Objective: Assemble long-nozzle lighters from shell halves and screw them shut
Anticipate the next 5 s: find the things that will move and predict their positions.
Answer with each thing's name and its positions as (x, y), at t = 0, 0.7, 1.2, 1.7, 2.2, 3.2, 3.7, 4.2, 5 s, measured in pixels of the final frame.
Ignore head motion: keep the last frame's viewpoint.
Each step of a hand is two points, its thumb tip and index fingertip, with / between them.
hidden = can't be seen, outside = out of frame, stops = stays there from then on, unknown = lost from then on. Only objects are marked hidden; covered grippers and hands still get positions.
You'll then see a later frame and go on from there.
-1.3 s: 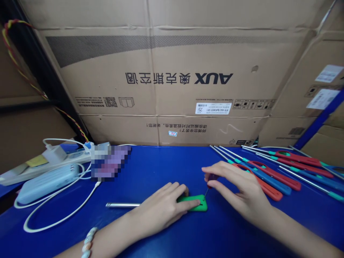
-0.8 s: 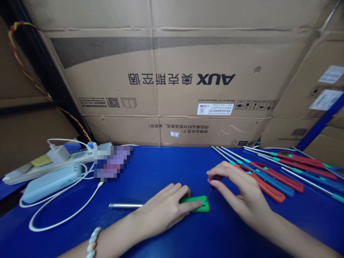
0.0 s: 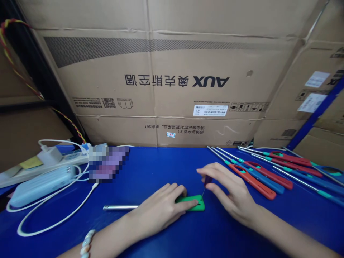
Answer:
green long-nozzle lighter: (180, 201) (181, 201) (181, 201) (182, 201) (182, 205) (184, 191) (186, 195) (240, 187) (244, 180)
small screwdriver with red-purple handle: (206, 186) (208, 186) (208, 183) (208, 181) (209, 182) (210, 170) (228, 190) (254, 167) (201, 169)
left hand: (185, 209)/(200, 203) (186, 209)/(201, 203) (184, 209)/(201, 203) (184, 208)/(202, 203) (185, 218)/(195, 196) (170, 187)/(173, 188) (175, 195)/(184, 190) (172, 184)/(180, 177) (169, 181)/(173, 174)
right hand: (209, 181)/(198, 174) (210, 185)/(200, 177) (208, 181)/(202, 174) (208, 178)/(206, 180) (209, 179)/(204, 176) (209, 173)/(202, 174) (192, 213)/(186, 196) (220, 172)/(226, 175) (199, 187)/(197, 188)

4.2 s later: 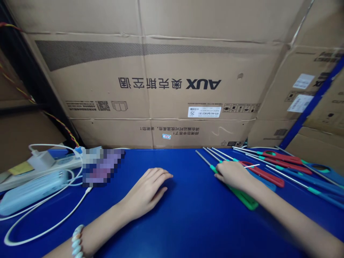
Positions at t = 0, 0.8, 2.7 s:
green long-nozzle lighter: (232, 186) (236, 180) (236, 180)
small screwdriver with red-purple handle: (246, 167) (195, 171) (200, 167)
left hand: (165, 186)/(174, 179) (163, 183)/(168, 176) (164, 183)/(168, 176)
right hand: (214, 173)/(220, 175) (193, 188)/(191, 189) unknown

